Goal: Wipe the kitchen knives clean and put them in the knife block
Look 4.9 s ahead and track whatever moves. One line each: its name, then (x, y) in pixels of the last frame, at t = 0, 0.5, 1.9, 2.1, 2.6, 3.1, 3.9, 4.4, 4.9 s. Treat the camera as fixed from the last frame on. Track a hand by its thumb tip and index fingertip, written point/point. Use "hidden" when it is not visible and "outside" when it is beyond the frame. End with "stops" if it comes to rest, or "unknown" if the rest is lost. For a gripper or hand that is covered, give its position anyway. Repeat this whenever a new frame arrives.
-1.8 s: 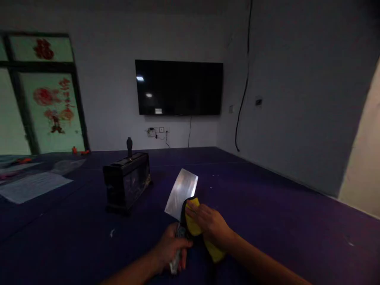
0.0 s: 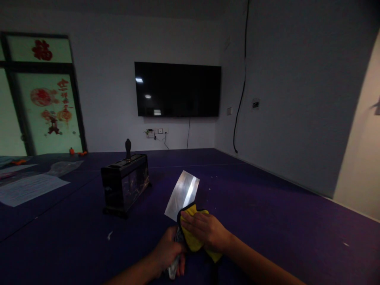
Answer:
steel cleaver with patterned handle: (179, 208) (182, 211) (184, 215) (185, 215) (183, 212) (185, 210) (185, 214) (187, 215) (189, 217)
yellow cloth with black edge: (197, 230) (203, 218) (209, 210) (209, 210) (199, 225) (195, 231) (199, 223) (202, 220) (210, 210)
left hand: (190, 247)/(189, 233) (193, 249)/(188, 240) (193, 255)/(189, 244) (194, 256)/(189, 244) (194, 254)/(190, 242) (196, 255)/(191, 234) (195, 255)/(191, 243) (195, 259)/(191, 246) (196, 262)/(192, 250)
right hand: (194, 233)/(181, 224) (207, 219)/(190, 204) (215, 210)/(201, 190) (215, 211)/(202, 191) (202, 226)/(185, 212) (190, 236)/(179, 229) (197, 222)/(185, 212) (201, 217)/(188, 207) (215, 210)/(200, 191)

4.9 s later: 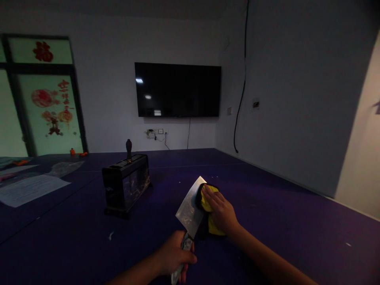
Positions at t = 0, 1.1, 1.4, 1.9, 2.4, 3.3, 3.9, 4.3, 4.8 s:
yellow cloth with black edge: (211, 209) (211, 207) (208, 212) (197, 226) (198, 229) (197, 231) (204, 220) (200, 224) (213, 210)
left hand: (198, 261)/(194, 249) (198, 262)/(193, 251) (196, 262)/(194, 248) (195, 259)/(195, 239) (194, 261)/(196, 251) (195, 259)/(196, 257) stops
right hand: (216, 210)/(201, 190) (217, 208)/(203, 188) (209, 208)/(196, 197) (193, 233)/(179, 224) (192, 231)/(180, 223) (191, 234)/(179, 224) (199, 216)/(187, 206) (195, 222)/(183, 212) (218, 208)/(200, 189)

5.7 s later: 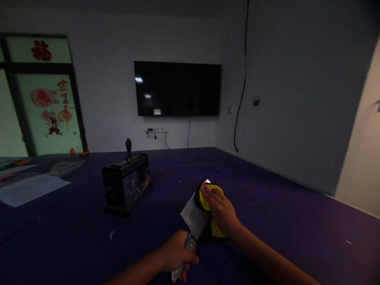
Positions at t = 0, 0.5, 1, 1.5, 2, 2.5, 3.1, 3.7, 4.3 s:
steel cleaver with patterned handle: (194, 219) (194, 218) (192, 215) (195, 219) (191, 217) (190, 213) (193, 212) (184, 207) (190, 213)
yellow cloth with black edge: (213, 210) (216, 208) (205, 215) (216, 209) (212, 212) (204, 219) (199, 224) stops
left hand: (200, 265)/(195, 255) (200, 266)/(195, 256) (200, 260)/(195, 249) (198, 267)/(196, 257) (200, 261)/(195, 251) (198, 258)/(196, 247) (200, 259)/(196, 255) (195, 250)/(195, 244) (199, 258)/(198, 248)
right hand: (217, 206)/(200, 190) (220, 206)/(204, 187) (204, 213)/(190, 203) (220, 206)/(204, 186) (216, 211)/(199, 193) (201, 219)/(187, 210) (195, 232)/(182, 224) (194, 235)/(183, 223) (195, 223)/(184, 214)

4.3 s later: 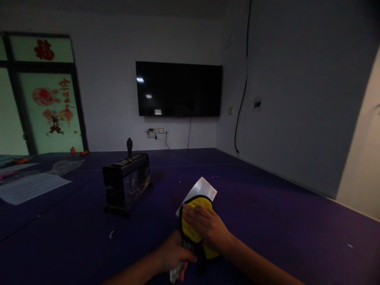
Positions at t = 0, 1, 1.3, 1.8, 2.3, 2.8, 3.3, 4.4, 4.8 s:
steel cleaver with patterned handle: (189, 215) (182, 210) (191, 218) (184, 213) (186, 214) (189, 217) (184, 212) (184, 213) (192, 220)
yellow cloth with black edge: (199, 225) (202, 224) (203, 222) (204, 220) (206, 220) (206, 217) (208, 218) (211, 215) (212, 212)
left hand: (197, 260)/(196, 251) (192, 245)/(187, 238) (199, 263)/(193, 253) (194, 253)/(189, 244) (195, 256)/(190, 246) (196, 264)/(192, 251) (193, 250)/(189, 241) (192, 251)/(189, 243) (195, 267)/(193, 255)
right hand: (194, 225)/(182, 216) (198, 222)/(187, 213) (200, 217)/(187, 207) (205, 216)/(189, 205) (207, 217)/(192, 204) (208, 213)/(192, 200) (211, 214)/(195, 200) (215, 211)/(199, 196) (217, 211)/(201, 194)

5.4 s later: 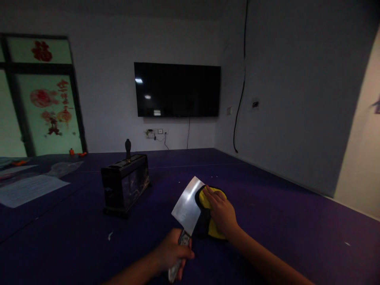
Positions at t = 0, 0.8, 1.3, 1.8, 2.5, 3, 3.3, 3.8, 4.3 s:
steel cleaver with patterned handle: (186, 215) (194, 220) (184, 213) (175, 205) (180, 207) (183, 210) (181, 210) (180, 209) (177, 208)
yellow cloth with black edge: (213, 211) (216, 206) (213, 209) (214, 210) (213, 211) (213, 210) (208, 213) (204, 212) (201, 217)
left hand: (192, 258)/(191, 247) (193, 269)/(194, 258) (190, 241)/(190, 243) (182, 224)/(182, 229) (181, 229)/(174, 221) (183, 231)/(180, 230) (185, 230)/(179, 231) (185, 226)/(179, 230) (179, 218)/(177, 226)
right hand: (217, 207)/(203, 191) (221, 205)/(207, 186) (220, 206)/(205, 190) (219, 207)/(205, 192) (219, 209)/(205, 192) (219, 210)/(205, 191) (211, 213)/(196, 201) (207, 219)/(189, 208) (201, 226)/(185, 218)

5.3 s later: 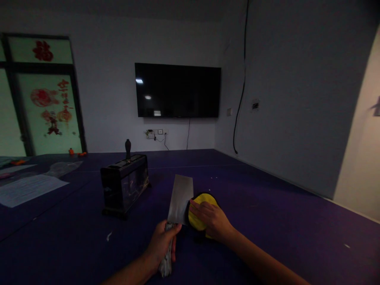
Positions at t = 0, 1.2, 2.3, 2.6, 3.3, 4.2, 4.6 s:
steel cleaver with patterned handle: (179, 211) (178, 210) (178, 211) (184, 215) (184, 215) (189, 219) (190, 220)
yellow cloth with black edge: (204, 215) (202, 213) (203, 214) (206, 213) (205, 214) (212, 209) (211, 211)
left hand: (180, 222)/(178, 229) (180, 222)/(177, 228) (180, 224)/(178, 229) (185, 229)/(180, 232) (185, 229)/(181, 232) (189, 235)/(183, 236) (190, 236)/(184, 236)
right hand: (207, 222)/(189, 210) (207, 224)/(188, 207) (209, 223)/(189, 208) (213, 217)/(195, 199) (211, 219)/(194, 203) (216, 208)/(202, 192) (215, 209)/(202, 195)

